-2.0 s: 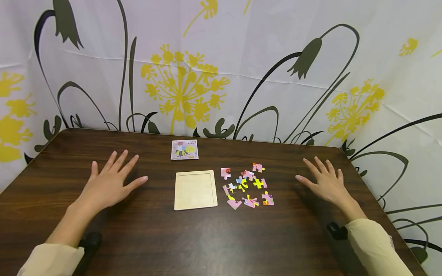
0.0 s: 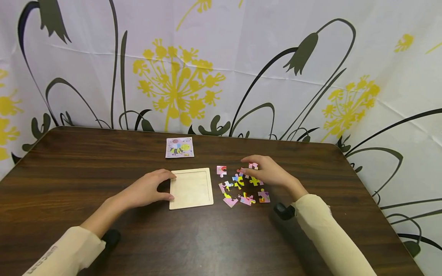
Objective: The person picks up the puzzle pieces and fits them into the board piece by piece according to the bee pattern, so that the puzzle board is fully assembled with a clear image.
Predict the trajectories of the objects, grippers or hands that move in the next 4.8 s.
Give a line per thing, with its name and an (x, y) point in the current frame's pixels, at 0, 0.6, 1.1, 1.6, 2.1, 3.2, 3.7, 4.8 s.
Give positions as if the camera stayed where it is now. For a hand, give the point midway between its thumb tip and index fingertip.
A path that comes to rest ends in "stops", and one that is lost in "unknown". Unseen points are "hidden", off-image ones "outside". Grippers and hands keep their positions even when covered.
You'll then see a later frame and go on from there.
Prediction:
right hand: (233, 166) (221, 167) (218, 167) (215, 169) stops

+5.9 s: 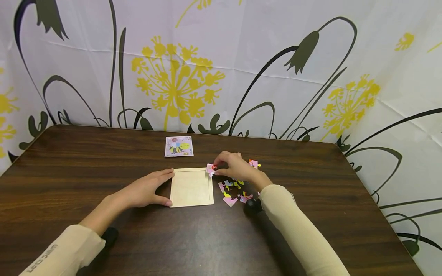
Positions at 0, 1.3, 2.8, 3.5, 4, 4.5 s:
pink corner puzzle piece with red patch: (211, 169) (180, 178) stops
right hand: (206, 170) (176, 177) (176, 177) (177, 176) (192, 170) (220, 164)

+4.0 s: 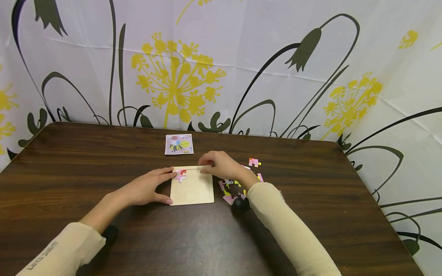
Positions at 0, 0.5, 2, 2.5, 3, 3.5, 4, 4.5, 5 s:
pink edge puzzle piece with red tab: hidden hidden (244, 170) (243, 169) (243, 169) (242, 166) (234, 165) (216, 167) (197, 171)
right hand: (192, 168) (220, 162) (238, 171) (238, 171) (238, 171) (237, 167) (229, 166) (212, 168) (195, 171)

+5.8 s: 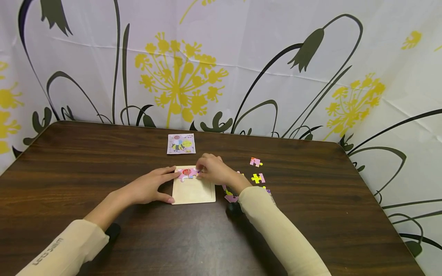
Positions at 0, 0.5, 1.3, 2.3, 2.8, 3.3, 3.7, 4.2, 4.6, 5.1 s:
right hand: (189, 174) (189, 174) (186, 174) (186, 174) (188, 173) (200, 167) (216, 162) (228, 159) (234, 158) (242, 156)

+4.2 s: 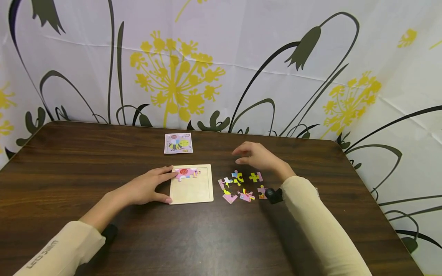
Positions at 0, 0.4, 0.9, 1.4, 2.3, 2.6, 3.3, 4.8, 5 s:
right hand: (226, 158) (231, 157) (240, 155) (247, 155) (244, 161) (244, 161) (244, 161) (247, 165) (246, 165)

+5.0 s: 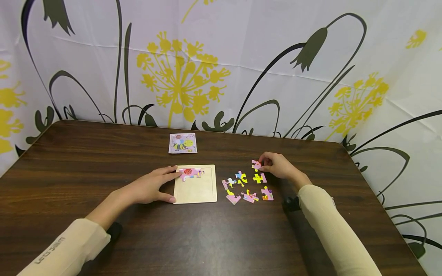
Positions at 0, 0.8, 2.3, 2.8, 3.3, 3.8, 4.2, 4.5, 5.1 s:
pink corner puzzle piece with yellow tab: (256, 165) (257, 166) (249, 161) (235, 164) (219, 168) (207, 170) stops
right hand: (250, 166) (251, 166) (243, 163) (230, 164) (214, 170) (204, 170) (201, 173) stops

